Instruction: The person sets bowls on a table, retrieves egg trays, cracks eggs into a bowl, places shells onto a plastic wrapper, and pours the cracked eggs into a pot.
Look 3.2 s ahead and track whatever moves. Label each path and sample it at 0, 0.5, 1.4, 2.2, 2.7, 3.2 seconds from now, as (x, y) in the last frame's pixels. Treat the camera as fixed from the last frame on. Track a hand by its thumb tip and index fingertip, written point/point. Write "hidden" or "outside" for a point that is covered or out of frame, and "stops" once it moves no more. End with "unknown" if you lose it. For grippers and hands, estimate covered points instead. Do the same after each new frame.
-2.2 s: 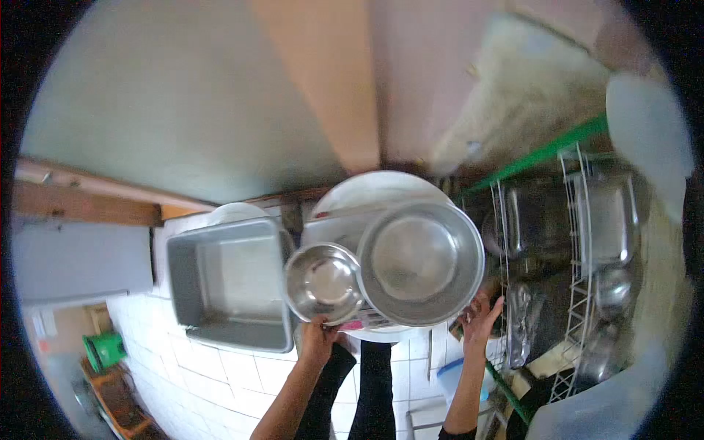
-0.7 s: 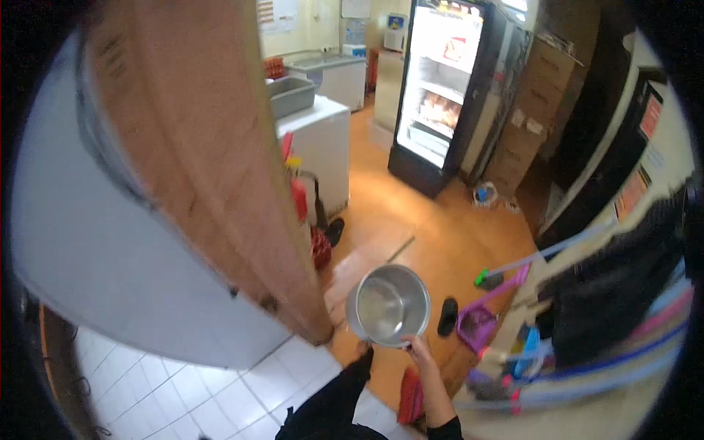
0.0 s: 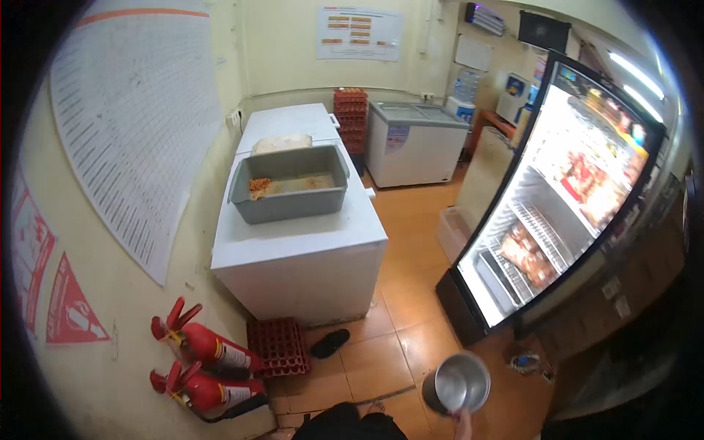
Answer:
small steel bowl: hidden (375, 230) (333, 156) hidden hidden hidden
large metal pot: (458, 384) (434, 221) (323, 145) hidden hidden hidden
left hand: (263, 432)/(252, 420) (363, 237)/(360, 235) (342, 157)/(335, 165) (379, 117)/(376, 118) unknown
right hand: (460, 403)/(457, 405) (451, 226)/(452, 226) (347, 138)/(347, 136) (434, 137)/(431, 141) unknown

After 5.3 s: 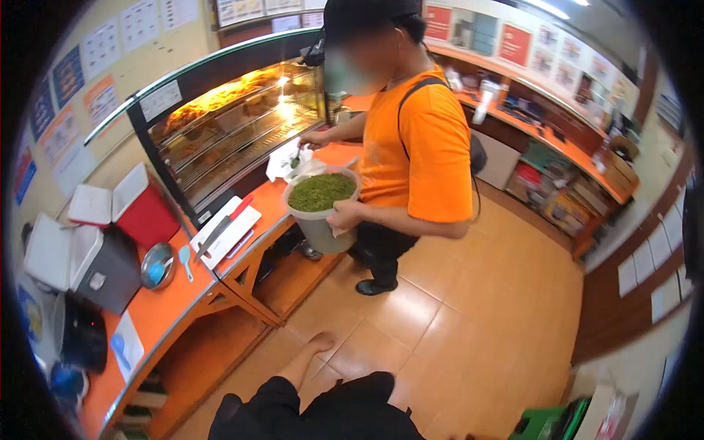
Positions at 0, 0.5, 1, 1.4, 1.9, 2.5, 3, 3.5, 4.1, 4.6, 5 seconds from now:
clear plastic bag: hidden hidden hidden (414, 72) (414, 72) (412, 69) (414, 73) (414, 71) (413, 52) (465, 114) (522, 159)
left hand: (326, 345)/(325, 339) (394, 325)/(390, 332) (444, 268)/(444, 276) (439, 191)/(439, 195) (417, 123)/(416, 125) (420, 70)/(420, 67) (412, 63)/(413, 60) (413, 65)/(413, 63) (422, 58)/(412, 60) (483, 100)/(475, 100) (550, 159)/(546, 167)
right hand: (475, 404)/(469, 405) (529, 290)/(526, 290) (524, 180)/(520, 182) (455, 105)/(455, 109) (426, 68)/(423, 68) (421, 68)/(421, 69) (422, 76)/(422, 75) (420, 61)/(419, 61) (424, 45)/(421, 47) (455, 108)/(458, 112) (481, 147)/(494, 149)

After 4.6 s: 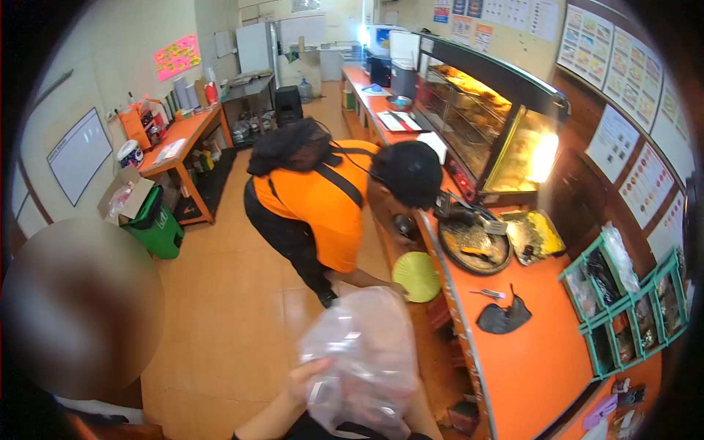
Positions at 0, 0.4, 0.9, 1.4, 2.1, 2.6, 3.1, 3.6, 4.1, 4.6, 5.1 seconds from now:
clear plastic bag: (361, 357) (198, 282) (148, 207) (212, 128) (255, 94) (299, 68) (324, 60) (333, 51) (330, 42) (336, 43) (328, 48)
left hand: (309, 351)/(337, 347) (150, 282)/(161, 279) (133, 207)/(137, 211) (193, 133)/(194, 138) (256, 96)/(256, 98) (286, 69)/(287, 68) (310, 64)/(309, 62) (323, 59)/(325, 56) (327, 46)/(328, 44) (328, 51)/(328, 48) (321, 52)/(322, 52)
right hand: (396, 353)/(381, 356) (276, 252)/(252, 250) (172, 186)/(162, 194) (227, 125)/(223, 125) (259, 95)/(260, 97) (317, 72)/(317, 71) (338, 62)/(338, 62) (340, 49)/(342, 48) (337, 44)/(338, 44) (343, 42)/(341, 42) (338, 51)/(337, 50)

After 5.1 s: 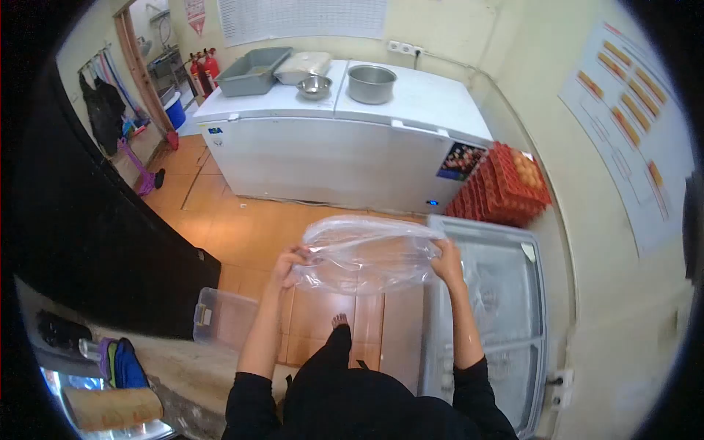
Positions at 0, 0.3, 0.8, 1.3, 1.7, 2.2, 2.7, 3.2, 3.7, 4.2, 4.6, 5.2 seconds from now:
clear plastic bag: (368, 255) (381, 188) (415, 127) (436, 96) (434, 96) (422, 77) (422, 73) (506, 104) stops
red egg tray with eggs: (523, 173) (523, 173) (523, 173) (523, 173) (523, 173) (523, 173) (523, 173) (524, 182) (530, 159) (538, 155) (543, 156) (539, 147)
small white paper label: hidden (529, 158) (529, 158) (529, 158) (529, 158) (529, 158) (529, 158) (529, 158) (531, 144) (527, 140) (528, 140) (535, 124)
brown egg: hidden hidden hidden hidden hidden hidden (524, 167) (524, 167) (526, 144) (529, 143) (532, 146) (531, 134)
brown egg: hidden hidden hidden hidden hidden hidden (518, 161) (518, 161) (517, 148) (525, 150) (532, 154) (535, 144)
left hand: (301, 261)/(314, 253) (336, 199)/(334, 195) (379, 136)/(380, 124) (412, 99)/(412, 87) (415, 106)/(418, 97) (384, 94)/(382, 80) (437, 90)/(435, 86) (510, 158)/(515, 157) (512, 135)/(517, 132) (517, 133)/(514, 127) (518, 143)/(514, 135) (521, 138)/(521, 123)
right hand: (435, 252)/(432, 236) (422, 194)/(427, 180) (449, 153)/(450, 138) (461, 116)/(464, 103) (453, 119)/(453, 106) (443, 78)/(445, 72) (547, 204)/(546, 211) (545, 202)/(543, 206) (556, 179)/(555, 183) (566, 173)/(565, 177) (567, 157)/(568, 159) (540, 116)/(541, 117)

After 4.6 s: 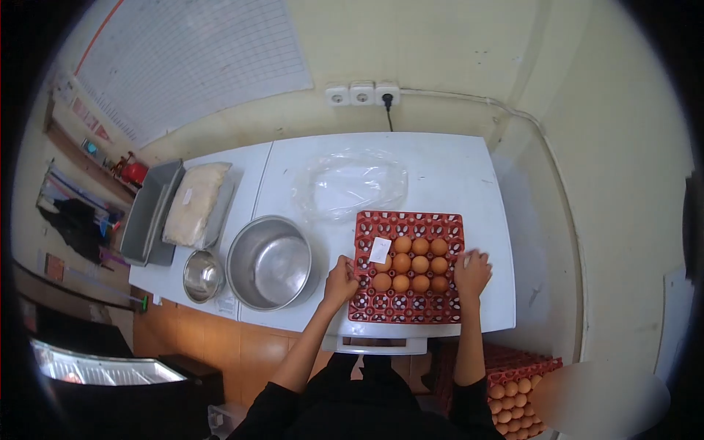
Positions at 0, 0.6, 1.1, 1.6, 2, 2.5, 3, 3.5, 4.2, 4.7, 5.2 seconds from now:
small steel bowl: (202, 276) (202, 276) (202, 276) (202, 276) (202, 276) (202, 276) (202, 269) (255, 276) (291, 264) stops
large metal pot: (271, 263) (271, 263) (271, 263) (271, 263) (271, 263) (271, 255) (247, 202) stops
small white paper label: (380, 250) (374, 235) (384, 238) (350, 168) stops
brown egg: (383, 264) (375, 248) (374, 252) (361, 255) (272, 266) (248, 299) (222, 303) (248, 314) (297, 261) (300, 256) (302, 252)
brown egg: hidden hidden hidden hidden hidden (355, 237) (283, 230) (306, 274) (280, 263) (295, 248) (302, 249)
left hand: (356, 274)/(349, 261) (355, 270)/(355, 236) (378, 251)/(370, 233) (357, 257)/(354, 246) (254, 254)/(269, 249) (249, 288)/(248, 286) (206, 283)/(217, 292) (245, 298)/(249, 302) (271, 249)/(286, 248) (278, 243)/(295, 245) (282, 250)/(283, 242)
right hand: (457, 249)/(462, 247) (375, 223)/(380, 219) (378, 223)/(381, 220) (363, 164)/(361, 155) (379, 237)/(371, 221) (351, 242)/(355, 232) (287, 221)/(280, 224) (308, 267)/(309, 260) (276, 265)/(279, 247) (289, 247)/(293, 236) (284, 252)/(293, 242)

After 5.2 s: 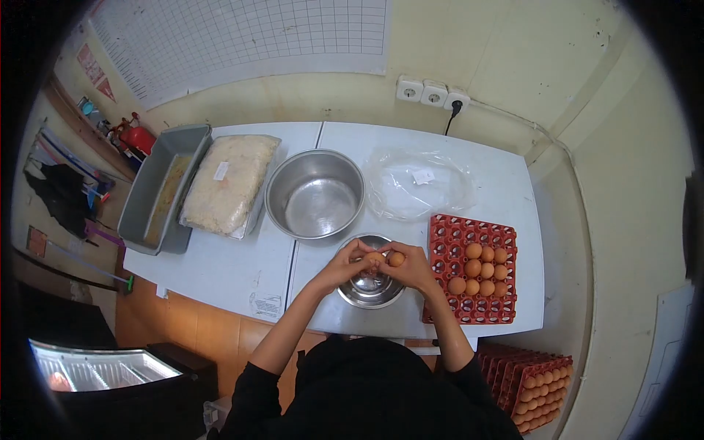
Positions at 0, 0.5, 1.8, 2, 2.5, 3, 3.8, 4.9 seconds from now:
brown egg: (374, 258) (367, 261) (400, 185) stops
brown egg: (396, 258) (395, 262) (425, 269) (397, 267) (368, 265) (373, 259) (404, 202) (441, 200)
brown egg: (456, 286) (456, 286) (456, 277) (417, 274) (392, 263) (403, 261) (415, 220) (483, 291)
left hand: (372, 258)/(370, 248) (364, 273)/(378, 250) (419, 262)/(420, 258) (388, 257)/(396, 253) (367, 265)/(375, 250) (375, 268)/(383, 244) (400, 202)/(394, 183) (380, 270)/(377, 269)
right hand: (376, 261)/(382, 250) (393, 269)/(384, 253) (461, 277)/(467, 265) (412, 274)/(422, 252) (379, 260)/(380, 246) (389, 257)/(388, 239) (406, 213)/(413, 192) (478, 281)/(477, 281)

